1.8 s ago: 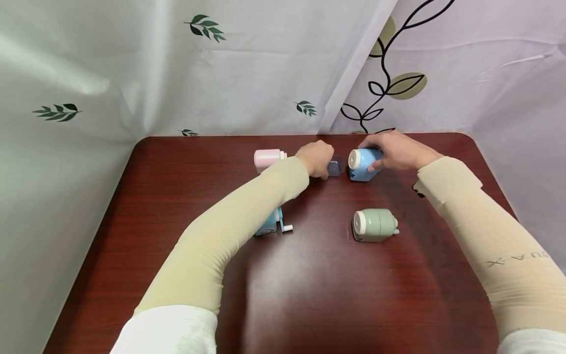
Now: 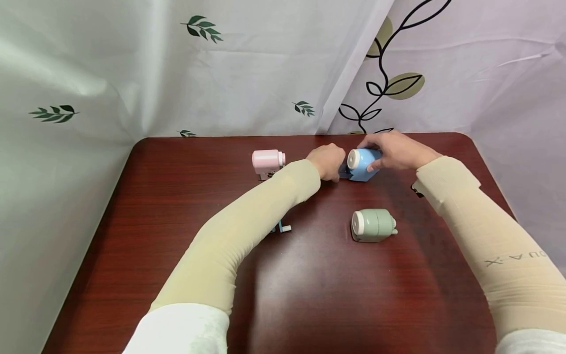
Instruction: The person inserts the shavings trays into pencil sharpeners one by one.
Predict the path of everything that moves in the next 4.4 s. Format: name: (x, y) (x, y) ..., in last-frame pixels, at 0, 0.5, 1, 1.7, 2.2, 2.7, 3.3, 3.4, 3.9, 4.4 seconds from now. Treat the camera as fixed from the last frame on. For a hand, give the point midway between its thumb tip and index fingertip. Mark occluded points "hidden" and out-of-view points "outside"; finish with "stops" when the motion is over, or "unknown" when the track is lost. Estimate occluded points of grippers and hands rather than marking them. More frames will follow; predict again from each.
left hand: (336, 173) (340, 171) (342, 171) (345, 171) (348, 168) (350, 166) stops

